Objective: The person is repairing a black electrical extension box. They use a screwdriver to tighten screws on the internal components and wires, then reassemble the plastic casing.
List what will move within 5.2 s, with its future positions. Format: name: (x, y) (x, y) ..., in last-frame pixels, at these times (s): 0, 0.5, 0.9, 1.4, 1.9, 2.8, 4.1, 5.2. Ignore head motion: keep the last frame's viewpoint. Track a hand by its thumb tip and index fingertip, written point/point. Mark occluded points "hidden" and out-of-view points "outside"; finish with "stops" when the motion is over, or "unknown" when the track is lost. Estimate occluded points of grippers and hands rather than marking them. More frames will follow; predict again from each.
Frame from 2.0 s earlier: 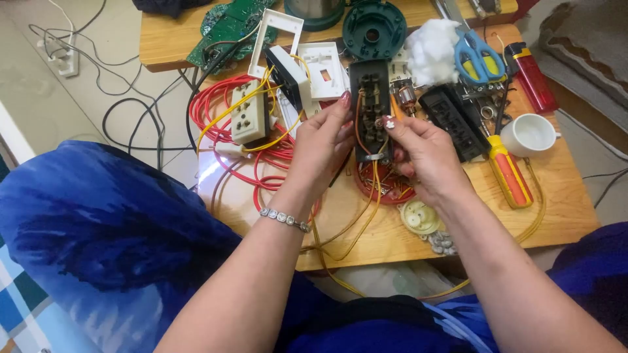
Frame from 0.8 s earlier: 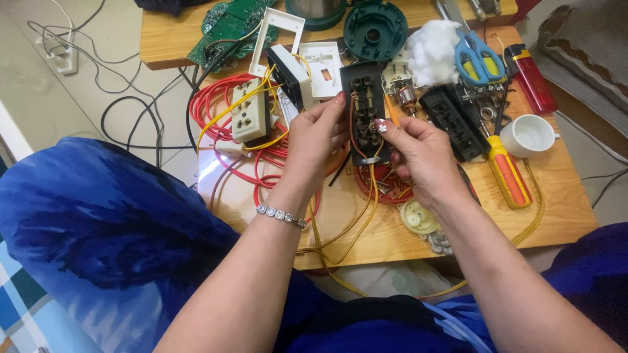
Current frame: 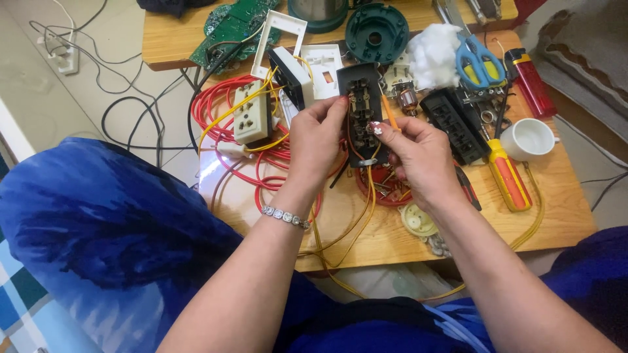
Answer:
black extension box base with yellow cord: (363, 114) (366, 108) (361, 109) (370, 111) (382, 110) (345, 116) (347, 102) (352, 108)
small orange screwdriver: (389, 114) (395, 109) (389, 111) (397, 110) (408, 109) (370, 131) (391, 157) (393, 128)
left hand: (341, 101)/(343, 99) (341, 93)/(347, 92) (349, 94)/(344, 95) (338, 95)/(328, 85) (311, 96)/(326, 87) (326, 99)/(329, 96) (323, 84)/(339, 79) (349, 116)/(343, 85)
right hand: (376, 125)/(380, 128) (378, 119)/(381, 123) (374, 122)/(378, 124) (384, 121)/(386, 124) (393, 118)/(397, 126) (369, 140)/(369, 145) (388, 168)/(389, 151) (398, 130)/(393, 120)

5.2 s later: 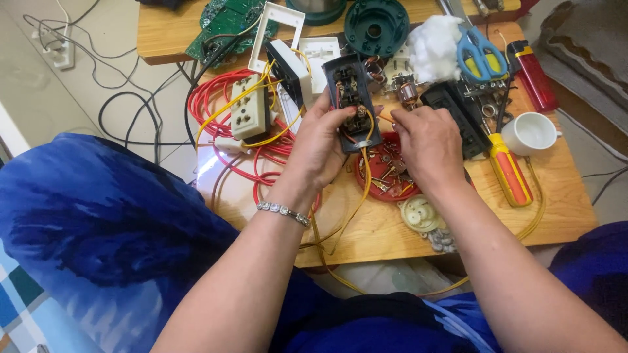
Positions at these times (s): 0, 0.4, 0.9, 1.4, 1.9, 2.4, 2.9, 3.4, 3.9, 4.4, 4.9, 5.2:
black extension box base with yellow cord: (352, 103) (353, 101) (354, 105) (351, 104) (353, 112) (353, 112) (365, 116) (369, 123) (365, 118) (366, 118) (363, 112) (366, 105)
black socket cover: (455, 119) (455, 119) (455, 119) (455, 119) (454, 116) (455, 122) (454, 91) (407, 119) (445, 82) (373, 109) (366, 104) (367, 99)
small orange screwdriver: (394, 123) (393, 130) (399, 131) (404, 133) (411, 135) stops
left hand: (349, 110)/(343, 79) (351, 112)/(341, 76) (352, 109)/(337, 75) (351, 107)/(338, 79) (331, 94)/(361, 95) (324, 93)/(360, 93) (323, 88)/(366, 86) (344, 92)/(384, 103) (325, 87)/(368, 89) (324, 85)/(367, 86) (347, 90)/(367, 78) (365, 95)/(357, 71)
right hand: (399, 125)/(394, 114) (404, 122)/(398, 112) (370, 110)/(368, 125) (409, 108)/(403, 123) (447, 131)/(479, 121) (474, 121)/(477, 116) (466, 85)/(469, 71) (422, 115)/(417, 100) (456, 79)/(471, 75) (383, 121)/(377, 85) (382, 120)/(393, 90) (381, 112)/(397, 88)

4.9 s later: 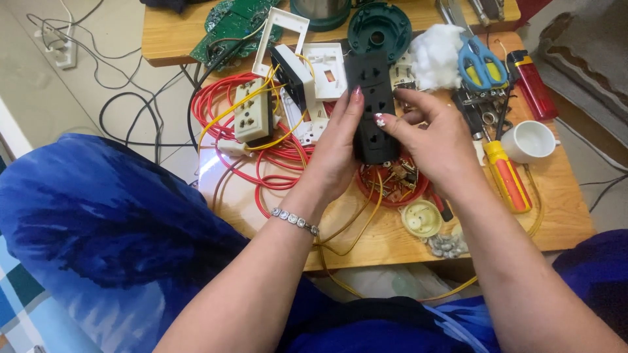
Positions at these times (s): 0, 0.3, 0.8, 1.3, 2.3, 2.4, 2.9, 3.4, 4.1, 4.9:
black extension box base with yellow cord: (369, 116) (372, 109) (373, 110) (351, 106) (350, 104) (349, 104) (344, 107) (351, 95) (359, 94) (363, 101)
black socket cover: (373, 108) (375, 103) (375, 105) (349, 98) (348, 96) (347, 96) (342, 99) (343, 90) (359, 86) (375, 98)
left hand: (355, 93)/(374, 82) (372, 99)/(363, 75) (373, 99)/(371, 82) (331, 91)/(335, 83) (340, 88)/(333, 79) (336, 88)/(327, 77) (333, 96)/(329, 87) (350, 85)/(341, 74) (365, 91)/(353, 76) (361, 94)/(349, 70)
right hand: (388, 123)/(399, 94) (387, 116)/(403, 93) (386, 115)/(405, 88) (362, 158)/(369, 115) (359, 133)/(361, 133) (360, 155)/(361, 152) (367, 152)/(364, 147) (371, 143)/(368, 130) (380, 133)/(375, 137) (356, 153)/(376, 126)

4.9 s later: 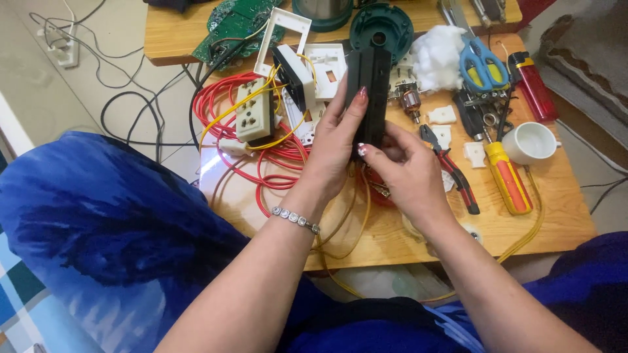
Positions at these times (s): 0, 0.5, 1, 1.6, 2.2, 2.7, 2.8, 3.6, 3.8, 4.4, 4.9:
black extension box base with yellow cord: (363, 102) (345, 104) (338, 101) (343, 100) (354, 93) (351, 96) (353, 96) (359, 99) (359, 103) (364, 102) (369, 108)
black socket cover: (375, 99) (389, 99) (388, 95) (404, 122) (397, 108) stops
left hand: (361, 94)/(350, 71) (317, 86)/(356, 93) (302, 90)/(350, 87) (311, 86)/(350, 85) (333, 82)/(352, 74) (330, 90)/(355, 85) (334, 90)/(359, 86) (340, 86)/(353, 83) (336, 97)/(361, 93) (336, 92)/(371, 94) (347, 100)/(370, 102)
right hand: (356, 154)/(376, 127) (383, 135)/(384, 112) (380, 141)/(404, 111) (400, 131)/(402, 114) (355, 123)/(362, 131) (351, 128)/(360, 132) (354, 128)/(362, 132) (372, 133)/(373, 129) (371, 133)/(373, 131) (371, 132)/(368, 120) (367, 140)/(362, 137)

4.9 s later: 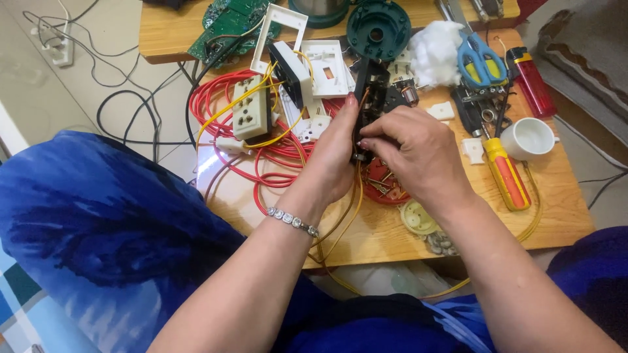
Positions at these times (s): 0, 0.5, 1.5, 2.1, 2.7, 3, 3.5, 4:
black extension box base with yellow cord: (369, 106) (359, 101) (367, 97) (356, 95) (359, 93) (365, 94) (358, 91) (363, 87)
black socket cover: (395, 99) (395, 99) (405, 116) (408, 124) (405, 123) (401, 121) (401, 121) (405, 118)
left hand: (347, 97)/(369, 100) (331, 87)/(358, 92) (377, 110)/(356, 76) (332, 81)/(351, 81) (358, 98)/(349, 76) (362, 99)/(356, 74) (358, 96)/(349, 72) (347, 87)/(353, 67)
right hand: (367, 138)/(361, 135) (380, 124)/(389, 100) (399, 114)/(397, 103) (424, 125)/(428, 113) (415, 126)/(417, 114) (408, 127)/(408, 115) stops

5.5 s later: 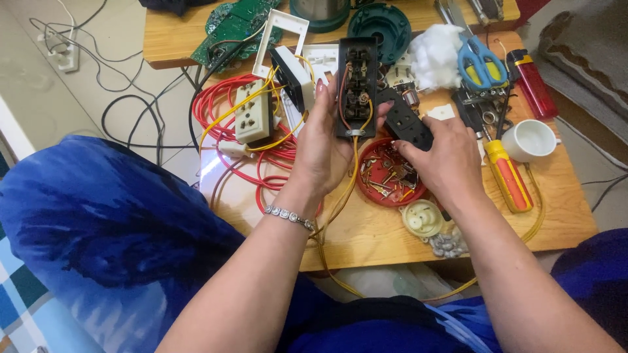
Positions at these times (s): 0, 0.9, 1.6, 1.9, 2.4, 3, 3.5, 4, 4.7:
black extension box base with yellow cord: (357, 88) (349, 95) (356, 98) (354, 102) (358, 100) (365, 103) (366, 106) (362, 105) (370, 105)
black socket cover: (406, 122) (376, 92) (371, 97) (371, 100) (374, 96) (371, 97) (365, 101) (362, 101) (370, 98)
left hand: (319, 84)/(342, 68) (345, 99)/(340, 65) (341, 94)/(346, 67) (330, 92)/(344, 68) (348, 92)/(350, 66) (325, 90)/(359, 79) (365, 93)/(361, 96) (365, 93)/(359, 93) (386, 112)/(374, 86)
right hand: (399, 146)/(426, 122) (370, 120)/(386, 113) (360, 118)/(386, 115) (360, 116)/(380, 121) (368, 111)/(381, 119) (351, 116)/(382, 114) (360, 128)/(388, 108) (382, 124)/(376, 125) (367, 153)/(378, 115)

